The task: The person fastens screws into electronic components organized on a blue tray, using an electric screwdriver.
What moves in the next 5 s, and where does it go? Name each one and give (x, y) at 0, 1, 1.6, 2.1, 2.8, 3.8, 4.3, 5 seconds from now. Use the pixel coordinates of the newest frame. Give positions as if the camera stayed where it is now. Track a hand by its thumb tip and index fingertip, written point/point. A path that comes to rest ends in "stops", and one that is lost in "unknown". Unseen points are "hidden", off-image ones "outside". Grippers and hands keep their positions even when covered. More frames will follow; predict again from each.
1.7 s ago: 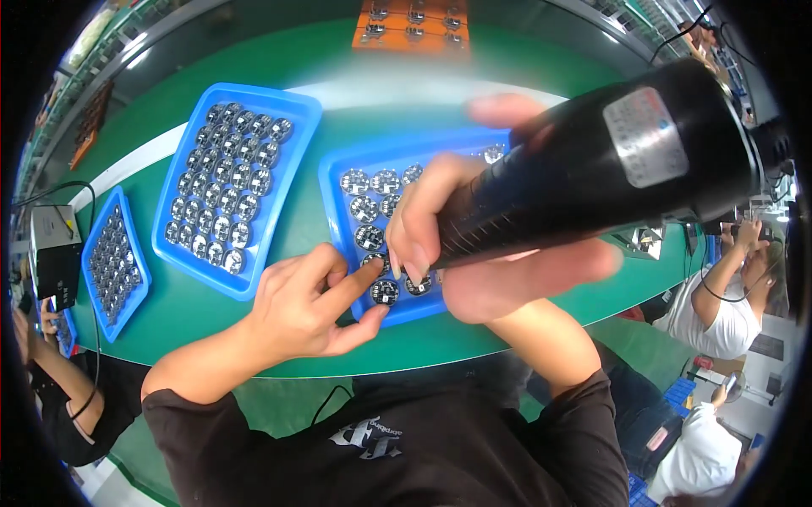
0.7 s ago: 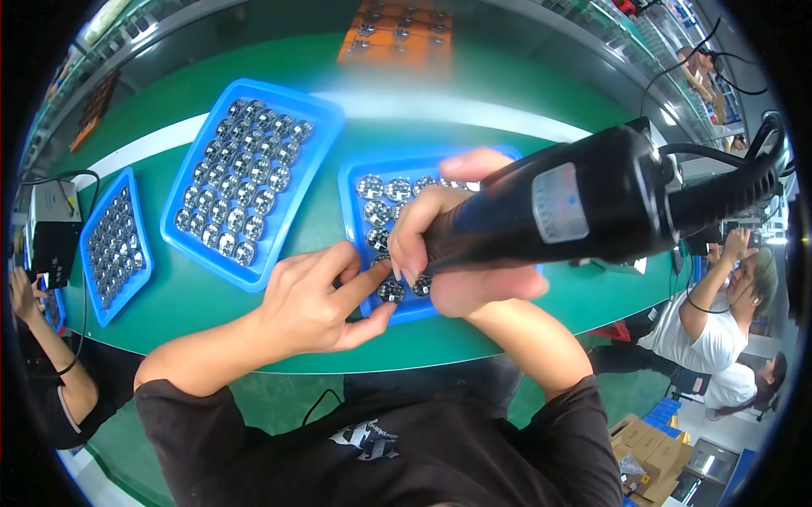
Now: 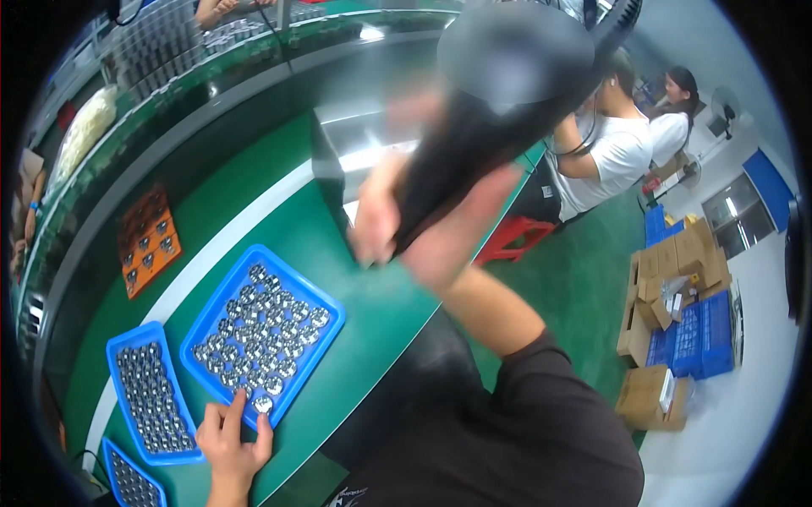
black electric screwdriver: (476, 127) (298, 299) (208, 326) (202, 335) (205, 316) (369, 212) (222, 299) (228, 303)
left hand: (258, 417)/(239, 392) (269, 410)/(246, 387) (268, 412)/(244, 389) (270, 413)/(246, 391) (259, 410)/(242, 391) (286, 405)/(257, 390) (296, 412)/(255, 383) (296, 410)/(256, 383)
right hand: (530, 184)/(373, 107) (394, 296)/(236, 187) (228, 355)/(185, 316) (221, 374)/(176, 314) (248, 368)/(182, 297) (457, 177)/(311, 105) (254, 327)/(190, 257) (247, 334)/(201, 263)

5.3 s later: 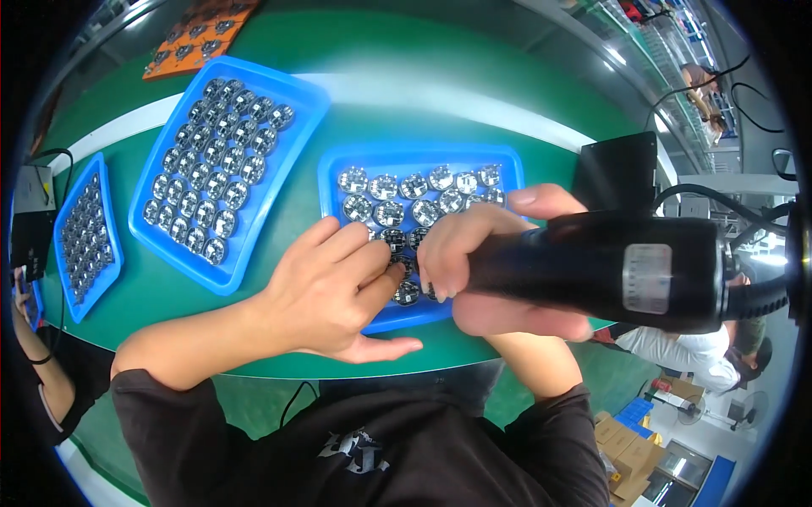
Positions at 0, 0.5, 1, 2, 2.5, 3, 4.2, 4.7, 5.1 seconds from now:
black electric screwdriver: (584, 266) (662, 243) (716, 271) (607, 255) (586, 274) (435, 186) (524, 339) (524, 346) (536, 336)
left hand: (405, 338)/(385, 276) (384, 320)/(388, 265) (381, 313)/(386, 257) (401, 327)/(393, 268) (402, 329)/(383, 278) (358, 304)/(376, 245) (506, 407)/(518, 360) (507, 410)/(521, 360) (511, 404)/(526, 354)
right hand: (589, 346)/(518, 156) (658, 322)/(631, 175) (732, 287)/(718, 245) (633, 334)/(499, 166) (593, 361)/(501, 177) (443, 290)/(445, 145) unknown

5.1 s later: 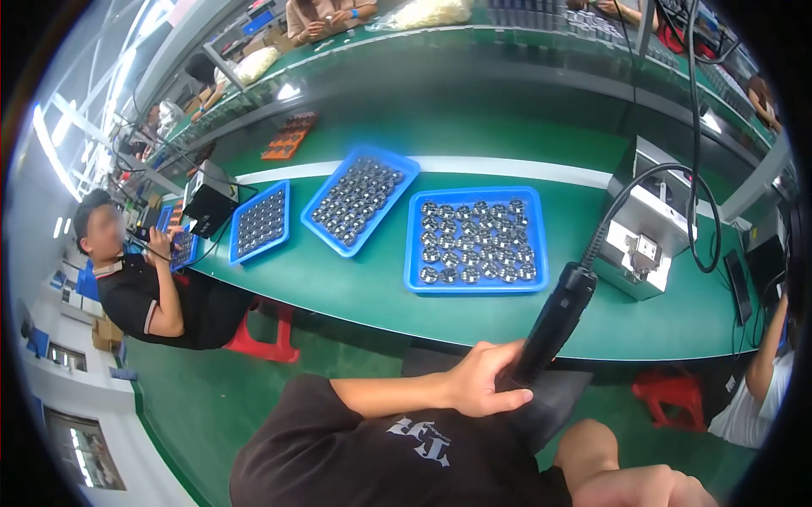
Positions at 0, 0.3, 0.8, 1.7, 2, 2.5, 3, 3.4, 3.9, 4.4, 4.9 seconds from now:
black electric screwdriver: (552, 327) (547, 322) (564, 327) (633, 324) (732, 287) (714, 237) (559, 201) (498, 170) (513, 180) (526, 186) (568, 191)
left hand: (525, 394)/(546, 348) (516, 388)/(537, 345) (537, 390)/(556, 347) (551, 399)/(577, 347) (489, 374)/(501, 363) (462, 351)/(463, 339) (433, 295)/(424, 275) (445, 300)/(458, 259) (450, 306)/(462, 257) stops

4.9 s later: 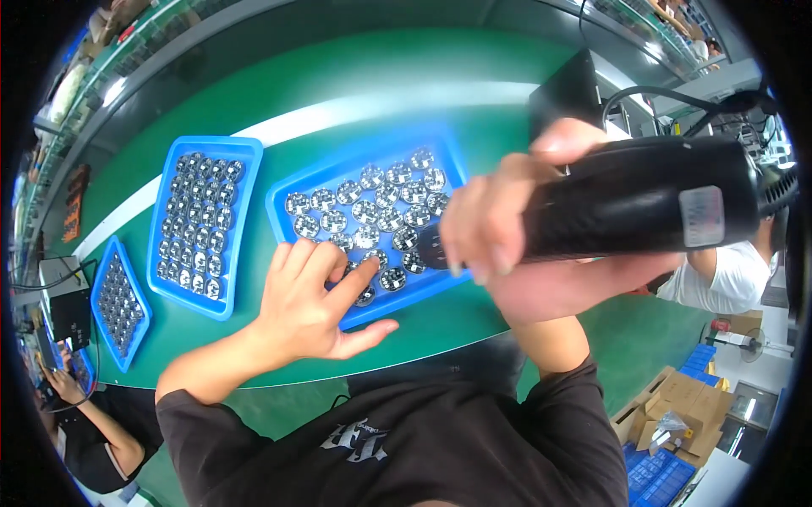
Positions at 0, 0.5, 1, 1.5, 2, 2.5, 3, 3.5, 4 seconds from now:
black electric screwdriver: (603, 207) (677, 281) (654, 305) (648, 290) (592, 264) (599, 277) (601, 281) (607, 293) (607, 294)
round electronic component: (376, 261) (381, 254) (385, 247) (390, 240) (518, 321) (524, 312) (539, 315) (541, 326) (543, 319)
left hand: (387, 324)/(370, 267) (394, 260)/(401, 248) (389, 254)/(395, 244) (386, 256)/(391, 248) (504, 361)/(542, 347) (518, 343)/(555, 340) (540, 330)/(573, 325) (627, 219)/(645, 221) (570, 317)/(604, 294)
right hand: (699, 267)/(542, 115) (722, 314)/(691, 219) (683, 329)/(640, 271) (670, 313)/(606, 255) (548, 318)/(557, 258) (557, 317)/(570, 265) (567, 319)/(576, 269) (572, 336)/(581, 286) (568, 325)/(580, 278)

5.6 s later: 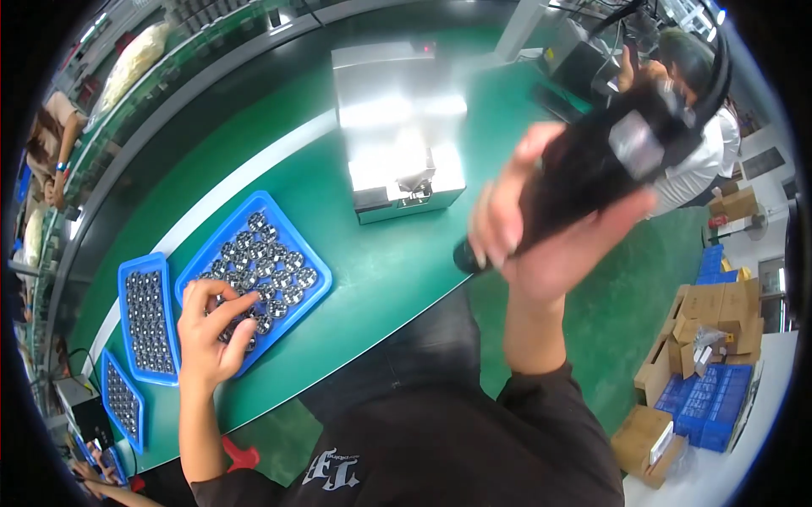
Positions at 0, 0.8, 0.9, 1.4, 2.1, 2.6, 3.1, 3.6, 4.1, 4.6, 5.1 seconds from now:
black electric screwdriver: (584, 175) (341, 210) (306, 228) (188, 253) (187, 251) (189, 247) (477, 55) (376, 154) (170, 264) (194, 254) (194, 276)
left hand: (254, 323)/(248, 301) (262, 375)/(230, 342) (262, 376)/(230, 339) (266, 381)/(238, 321) (268, 375)/(241, 320) (275, 379)/(246, 320) (274, 382)/(245, 314) (276, 379)/(246, 315) stops
right hand: (662, 202)/(508, 141) (499, 228)/(272, 62) (413, 267)/(227, 82) (164, 272)/(183, 197) (178, 274)/(189, 230) (191, 292)/(186, 251) (583, 38)/(436, 31) (522, 138)/(311, 96) (152, 279)/(172, 247) (213, 268)/(182, 255) (191, 321)/(190, 274)

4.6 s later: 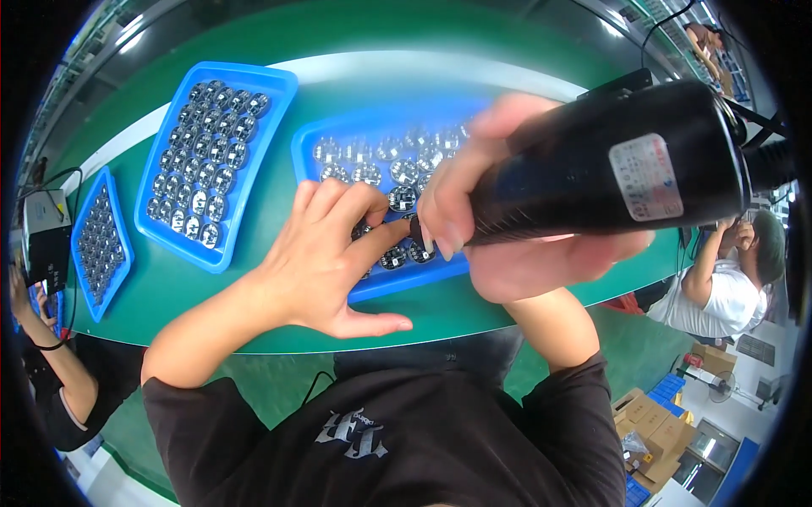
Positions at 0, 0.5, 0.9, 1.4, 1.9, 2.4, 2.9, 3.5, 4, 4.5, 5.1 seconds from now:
black electric screwdriver: (590, 171) (584, 203) (693, 300) (666, 321) (667, 298) (752, 243) (742, 253) (646, 150) (625, 141) (694, 191) (739, 220)
left hand: (401, 320)/(397, 228) (404, 317)/(397, 229) (372, 307)/(354, 230) (359, 281)/(329, 229) (360, 290)/(355, 216) (364, 283)/(344, 218) (382, 297)/(385, 230) (444, 316)/(440, 216) (447, 316)/(439, 219) (427, 308)/(435, 213) (426, 303)/(425, 213)
right hand: (670, 250)/(459, 115) (633, 299)/(439, 147) (748, 348)/(744, 239) (701, 348)/(687, 270) (717, 321)/(673, 268) (782, 292)/(757, 205) (773, 303)/(726, 177) (717, 237)/(543, 99) (700, 237)/(500, 120) (740, 241)/(648, 107) (766, 256)/(727, 177)

